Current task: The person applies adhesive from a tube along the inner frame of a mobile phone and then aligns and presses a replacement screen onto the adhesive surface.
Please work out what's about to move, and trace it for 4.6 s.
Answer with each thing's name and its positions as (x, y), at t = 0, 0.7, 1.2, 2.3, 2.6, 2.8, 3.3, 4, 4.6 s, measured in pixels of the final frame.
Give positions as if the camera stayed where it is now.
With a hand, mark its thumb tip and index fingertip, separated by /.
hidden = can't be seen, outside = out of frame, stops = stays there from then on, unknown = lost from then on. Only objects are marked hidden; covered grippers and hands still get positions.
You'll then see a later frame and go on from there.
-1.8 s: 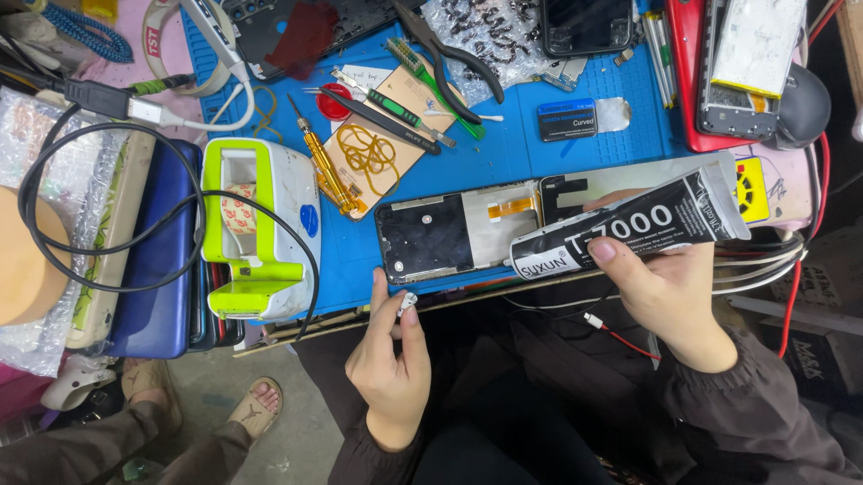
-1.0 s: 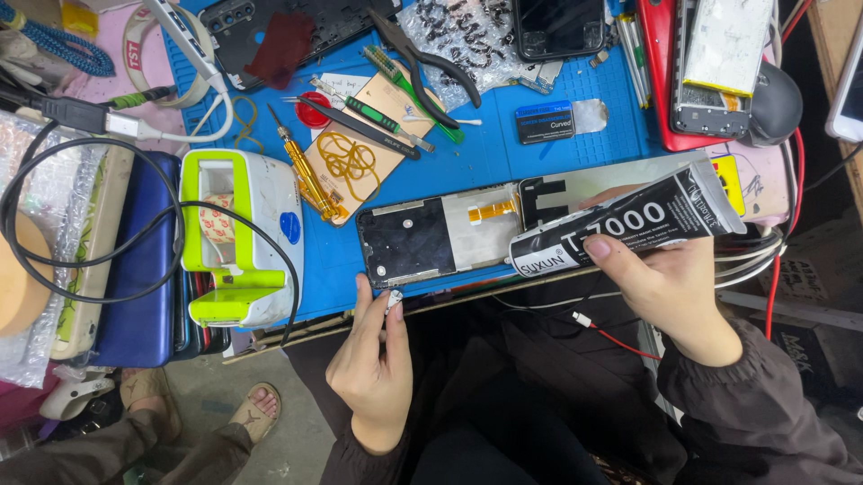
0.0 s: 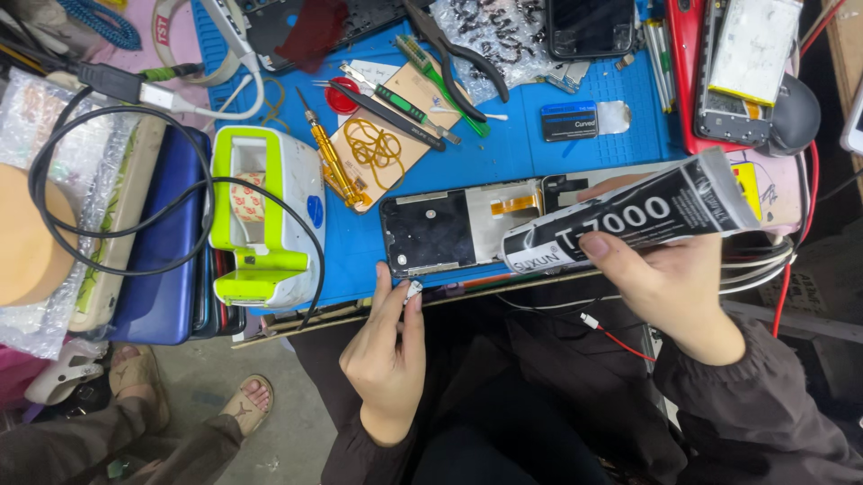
black T-7000 adhesive tube: (628, 218) (647, 205) (820, 215) (619, 147) (609, 161) (607, 163) (667, 185) (639, 201) (633, 203)
small white tube cap: (413, 290) (415, 295) (465, 236) (475, 164) stops
left hand: (412, 295)/(401, 285) (413, 301)/(400, 289) (459, 250)/(452, 226) (462, 280)/(412, 242) (457, 286)/(376, 256) (456, 282)/(373, 253) stops
right hand: (584, 238)/(597, 200) (631, 216)/(624, 188) outside/(812, 211) (603, 169)/(598, 146) (592, 188)/(593, 156) (589, 191)/(590, 157) (642, 205)/(636, 181) (606, 222)/(603, 194) (602, 224)/(602, 191)

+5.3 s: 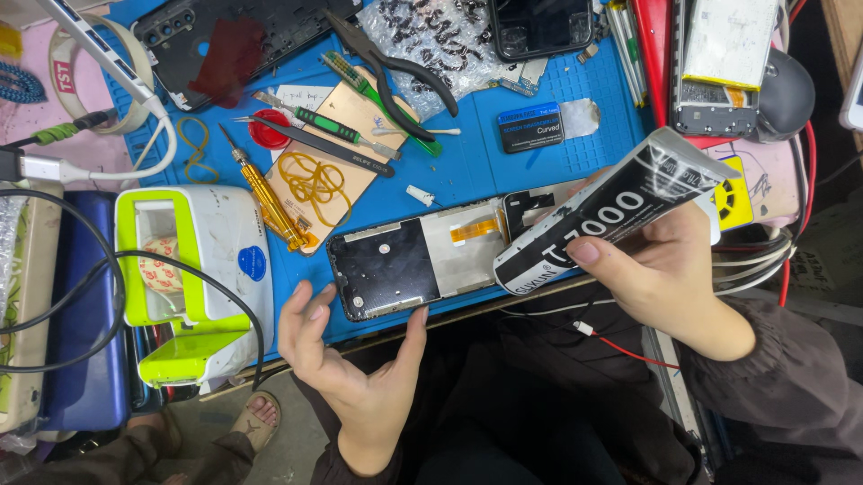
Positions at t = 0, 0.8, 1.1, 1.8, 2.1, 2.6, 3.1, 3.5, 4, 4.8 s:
black T-7000 adhesive tube: (610, 217) (609, 220) (606, 219) (613, 218) (619, 216) (626, 218) (635, 214) (751, 196) outside (786, 199)
replacement phone screen: (560, 199) (560, 199) (560, 199) (560, 199) (560, 199) (560, 199) (560, 199) (560, 199) (665, 200) (471, 183)
left hand: (419, 311)/(317, 309) (419, 310)/(317, 310) (419, 310)/(317, 310) (418, 310)/(316, 307) (419, 309)/(314, 307) (421, 308)/(318, 306) (420, 314)/(319, 310) (453, 326)/(357, 291) (663, 261)/(706, 146) (564, 297)/(513, 114)
right hand: (575, 243)/(573, 210) (573, 247)/(572, 210) (571, 247)/(572, 213) (575, 243)/(577, 210) (580, 243)/(580, 210) (590, 244)/(594, 203) (605, 239)/(606, 204) (834, 169)/(736, 174) outside (793, 218)/(749, 188)

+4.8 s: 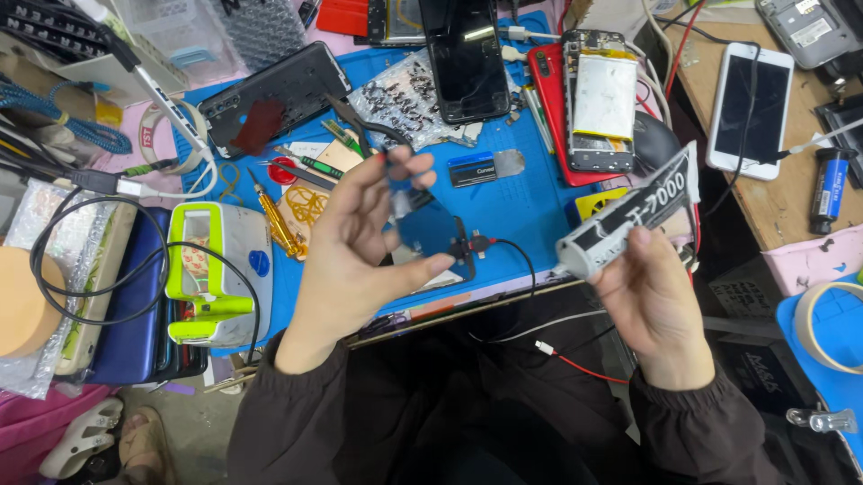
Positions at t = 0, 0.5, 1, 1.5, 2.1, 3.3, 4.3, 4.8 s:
black T-7000 adhesive tube: (636, 216) (538, 184) (537, 146) (528, 157) (529, 159) (540, 193) (539, 190) (528, 182)
replacement phone screen: (402, 205) (351, 268) (332, 321) (330, 334) (328, 337) (329, 332) (331, 334) (335, 336)
left hand: (445, 270)/(403, 152) (327, 295)/(292, 205) (306, 339)/(266, 255) (296, 355)/(265, 266) (298, 362)/(263, 275) (301, 351)/(260, 261) (264, 333)/(262, 263) (286, 356)/(272, 270)
right hand: (641, 228)/(614, 210) (525, 218)/(524, 178) (507, 184)/(540, 131) (493, 195)/(523, 147) (493, 199)/(531, 142) (491, 221)/(506, 178) (495, 229)/(517, 189) (491, 231)/(516, 176)

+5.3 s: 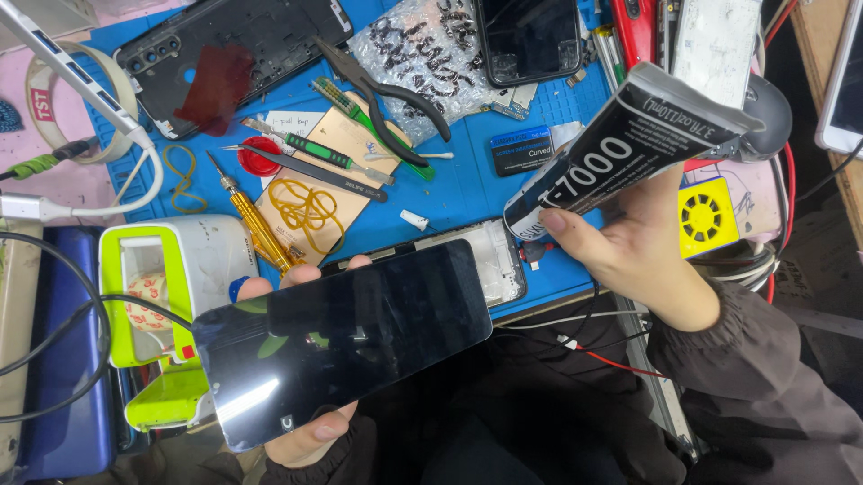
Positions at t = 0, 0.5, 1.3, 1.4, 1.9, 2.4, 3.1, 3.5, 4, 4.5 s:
black T-7000 adhesive tube: (614, 156) (636, 152) (623, 169) (623, 169) (614, 178) (629, 182) (593, 199) (594, 197) (603, 194) (594, 199)
left hand: (310, 435)/(267, 289) (333, 432)/(257, 296) (234, 357)/(248, 283) (228, 354)/(246, 286) (332, 416)/(251, 282) (334, 420)/(255, 292) (336, 406)/(254, 283) stops
right hand: (551, 213)/(610, 145) (563, 211)/(620, 150) (564, 235)/(636, 140) (563, 234)/(634, 140) (557, 243)/(621, 145) (561, 246)/(604, 163) (549, 262)/(583, 163) (552, 259)/(589, 159) (559, 255)/(593, 157) (553, 260)/(584, 163)

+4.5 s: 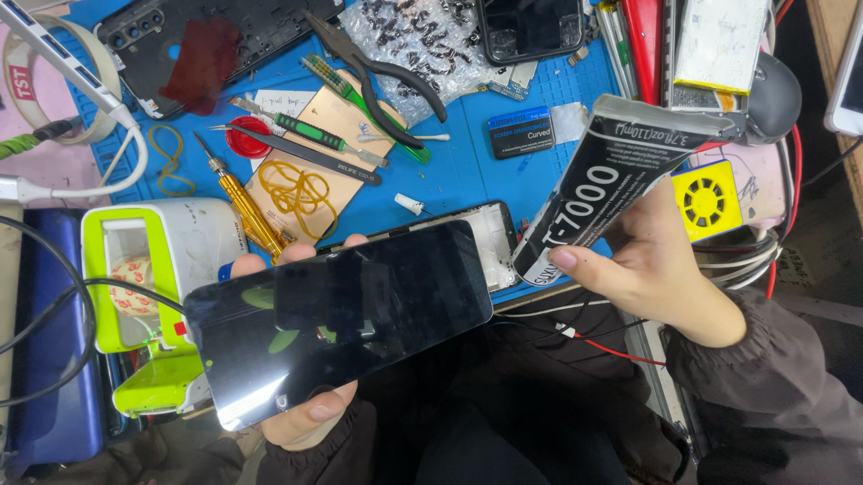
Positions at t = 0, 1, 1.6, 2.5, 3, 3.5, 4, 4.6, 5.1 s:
black T-7000 adhesive tube: (604, 190) (607, 185) (588, 192) (595, 178) (594, 161) (604, 157) (633, 132) (628, 133) (647, 141)
right hand: (559, 252)/(595, 152) (559, 250)/(599, 147) (553, 261)/(588, 150) (555, 248)/(598, 138) (551, 234)/(597, 120) (553, 224)/(609, 120) (561, 186)/(630, 118) (560, 186)/(630, 119) (569, 188)/(632, 133)

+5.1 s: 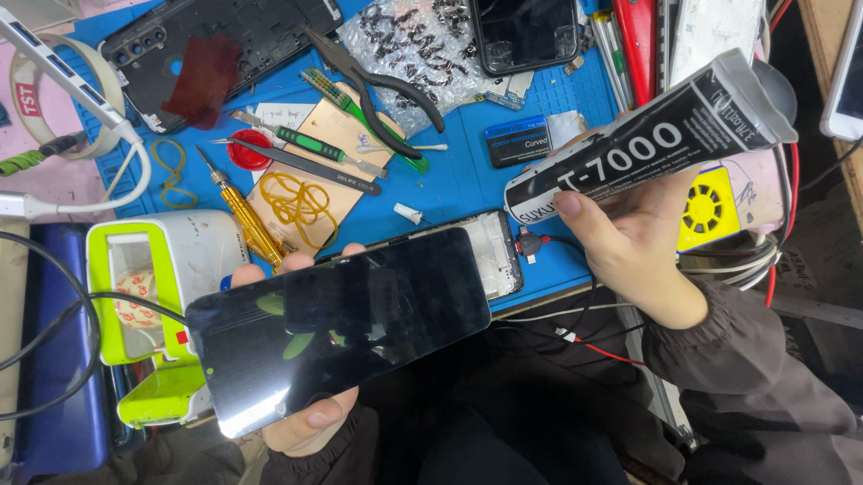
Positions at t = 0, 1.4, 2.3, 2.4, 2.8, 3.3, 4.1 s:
black T-7000 adhesive tube: (641, 148) (641, 160) (644, 169) (650, 170) (640, 165) (640, 154) (648, 148)
right hand: (565, 195)/(626, 141) (578, 212)/(637, 144) (571, 219)/(626, 155) (572, 222)/(619, 162) (570, 218)/(621, 158) (571, 208)/(633, 135) (573, 196)/(630, 138)

